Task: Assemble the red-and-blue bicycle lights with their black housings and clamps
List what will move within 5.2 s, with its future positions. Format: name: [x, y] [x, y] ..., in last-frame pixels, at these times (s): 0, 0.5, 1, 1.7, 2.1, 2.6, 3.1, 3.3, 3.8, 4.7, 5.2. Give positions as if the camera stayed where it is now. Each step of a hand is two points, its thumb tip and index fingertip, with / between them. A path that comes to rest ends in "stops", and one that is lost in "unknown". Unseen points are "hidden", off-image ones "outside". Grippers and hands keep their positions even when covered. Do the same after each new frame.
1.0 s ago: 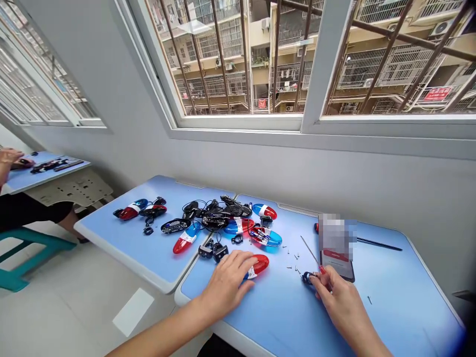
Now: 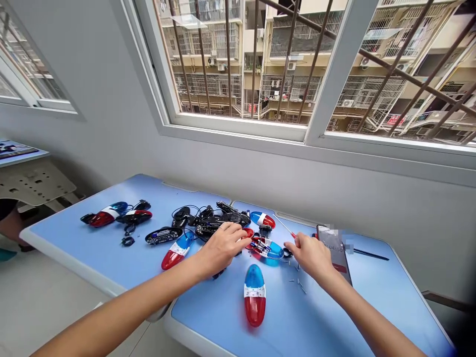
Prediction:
red-handled screwdriver: [293, 235] [286, 242] [276, 209] [289, 171] [336, 200] [313, 247] [278, 262] [275, 262] [272, 289] [352, 335] [329, 335]
red-and-blue light cover: [254, 294] [254, 294] [254, 294] [254, 294] [254, 294] [254, 294] [254, 294] [254, 294] [254, 294] [235, 273] [231, 275]
black oval light housing with wired switch: hidden [240, 222] [247, 224] [245, 219] [262, 266] [259, 270] [237, 253] [234, 253] [231, 309] [280, 303] [277, 299]
left hand: [238, 241]/[251, 243] [246, 211]/[247, 214] [260, 205]/[261, 206] [252, 225]/[264, 214] [262, 252]/[278, 247] [263, 255]/[276, 249] [245, 239]/[253, 239] [243, 241]/[250, 238] [237, 331]/[256, 287] [289, 311]/[295, 297] [272, 307]/[291, 293]
right hand: [287, 244]/[294, 251] [285, 253]/[290, 258] [262, 213]/[277, 221] [267, 182]/[286, 186] [307, 215]/[330, 220] [292, 257]/[312, 264] [277, 256]/[275, 276] [277, 263]/[274, 272] [270, 284]/[273, 303] [347, 334]/[343, 329] [339, 351]/[333, 348]

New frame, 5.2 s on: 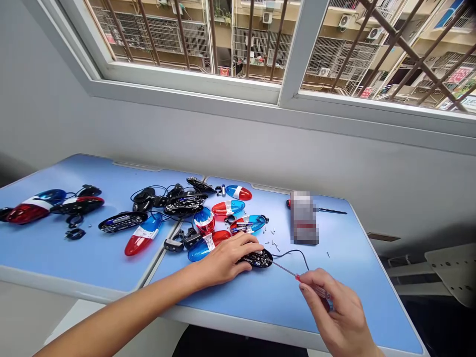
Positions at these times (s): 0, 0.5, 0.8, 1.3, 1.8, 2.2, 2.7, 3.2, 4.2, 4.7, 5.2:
red-handled screwdriver: [297, 277] [289, 272] [288, 268] [288, 264] [281, 267] [285, 262] [292, 284] [283, 279] [289, 269] [279, 257] [272, 248]
black oval light housing with wired switch: [255, 258] [258, 258] [254, 252] [256, 255] [254, 252] [256, 253] [256, 249] [255, 248] stops
left hand: [250, 265]/[267, 250] [251, 266]/[269, 252] [250, 264]/[263, 245] [250, 263]/[265, 247] [250, 262]/[265, 248] [252, 263]/[258, 249] [254, 255]/[255, 249] [256, 255]/[254, 249] [256, 256]/[260, 249] [256, 252]/[265, 245] [254, 257]/[257, 253]
right hand: [305, 287]/[300, 286] [291, 273]/[288, 277] [295, 274]/[288, 274] [296, 271]/[287, 274] [288, 277]/[279, 278] [294, 264]/[287, 267] [304, 302]/[291, 300] [292, 294]/[280, 292] [298, 287]/[287, 277] [271, 250]/[264, 241] [265, 249]/[262, 241]

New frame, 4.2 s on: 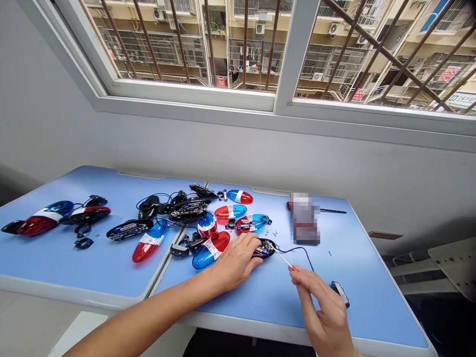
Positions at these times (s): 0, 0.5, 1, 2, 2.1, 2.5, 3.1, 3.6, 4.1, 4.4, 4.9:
red-handled screwdriver: [292, 268] [282, 257] [274, 249] [269, 241] [270, 241] [278, 244] [276, 245] [275, 243] [275, 245] [274, 243] [277, 245]
left hand: [259, 257]/[262, 250] [259, 254]/[267, 246] [257, 259]/[260, 254] [257, 259]/[257, 259] [257, 258]/[254, 261] [239, 242]/[248, 243] [256, 256]/[267, 240] [271, 260]/[269, 239] [260, 257]/[270, 244] [255, 261]/[270, 240] [254, 265]/[258, 267]
right hand: [301, 285]/[289, 275] [274, 251]/[266, 242] [268, 251]/[264, 243] [270, 245]/[266, 242] [271, 245]/[267, 242] [275, 243]/[270, 243] [275, 246]/[267, 244] [271, 244]/[268, 241] [271, 244]/[265, 245] [273, 245]/[266, 243] [275, 246]/[268, 245]

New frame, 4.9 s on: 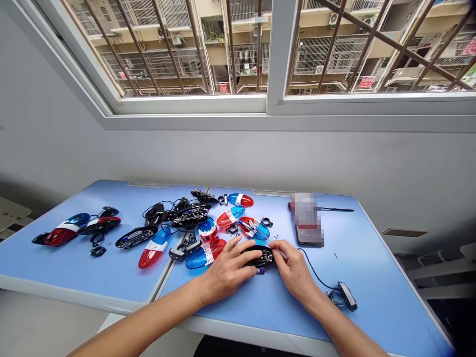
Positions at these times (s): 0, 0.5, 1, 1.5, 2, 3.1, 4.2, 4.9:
red-handled screwdriver: [277, 248] [284, 249] [286, 245] [290, 257] [297, 258] [287, 255] [290, 249] [295, 251]
black oval light housing with wired switch: [258, 256] [261, 253] [264, 257] [270, 263] [269, 261] [267, 259] [270, 260] [275, 261]
blue-and-silver battery: [260, 271] [236, 260] [234, 259] [232, 258] [230, 257] hidden hidden [240, 243]
left hand: [253, 269]/[257, 271] [234, 260]/[235, 259] [253, 258]/[259, 250] [249, 266]/[257, 250] [232, 258]/[238, 253] [248, 265]/[256, 250] [240, 253]/[239, 251] [237, 243]/[245, 238]
right hand: [275, 248]/[268, 248] [281, 249]/[274, 246] [290, 247]/[284, 239] [288, 260]/[286, 256] [295, 260]/[294, 266] [281, 259]/[279, 258] [286, 254]/[281, 249] [289, 254]/[283, 248]

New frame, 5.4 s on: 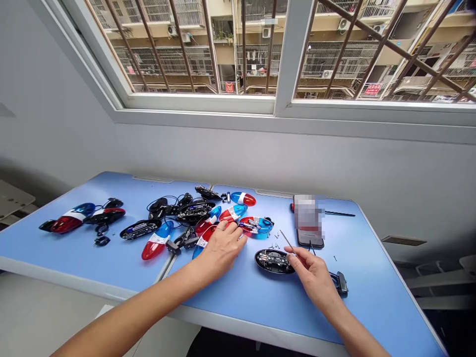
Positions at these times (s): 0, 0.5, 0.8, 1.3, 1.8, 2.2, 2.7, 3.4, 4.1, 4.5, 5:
red-handled screwdriver: [294, 251] [300, 252] [300, 263] [223, 272] [287, 272] [296, 315] [327, 284] [299, 276] [284, 275] [317, 267] [299, 270]
blue-and-silver battery: [236, 255] [227, 273] [227, 273] [220, 267] [224, 239] stops
blue-and-silver battery: hidden hidden hidden [187, 201] [243, 273] [277, 305] [311, 275] [286, 271] [273, 273] stops
left hand: [234, 240]/[242, 243] [249, 222]/[254, 227] [254, 217]/[258, 218] [192, 201]/[195, 199] [234, 270]/[249, 268] [271, 305]/[279, 298] [264, 267]/[274, 248] [261, 274]/[269, 256] [264, 282]/[271, 260] [265, 278]/[274, 257] [282, 273]/[286, 254]
right hand: [289, 252]/[282, 248] [293, 253]/[286, 246] [288, 269]/[281, 256] [227, 269]/[228, 269] [270, 272]/[271, 257] [289, 313]/[281, 302] [318, 285]/[314, 279] [300, 279]/[295, 274] [285, 276]/[280, 267] [310, 272]/[307, 269] [293, 277]/[279, 255]

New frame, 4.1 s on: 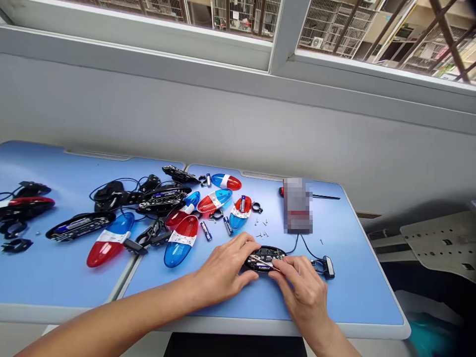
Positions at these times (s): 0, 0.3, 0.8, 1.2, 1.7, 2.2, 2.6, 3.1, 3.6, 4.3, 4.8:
red-handled screwdriver: [277, 268] [312, 258] [291, 260] [285, 258] [278, 256] [277, 256] [279, 256] [279, 258] [278, 260] [277, 226] [289, 238]
black oval light housing with wired switch: [265, 260] [263, 257] [270, 257] [269, 249] [261, 255] [260, 258] [260, 258] [259, 262] [253, 260] stops
blue-and-silver battery: [228, 226] [228, 226] [228, 226] [228, 226] [228, 226] [228, 226] [228, 226] [228, 226] [228, 226] [231, 228] [238, 225]
blue-and-silver battery: [265, 267] [264, 262] [266, 264] [266, 256] [257, 260] [258, 261] [257, 261] [256, 265] [250, 264] stops
left hand: [254, 274]/[262, 251] [255, 270]/[265, 249] [274, 264]/[278, 244] [275, 260]/[274, 232] [258, 262]/[267, 247] [254, 259]/[268, 247] [258, 269]/[268, 250] [260, 268]/[268, 254] [252, 282]/[257, 231] [225, 222]/[228, 229] [242, 226]/[237, 228]
right hand: [277, 268]/[272, 259] [305, 263]/[300, 260] [285, 268]/[271, 245] unknown

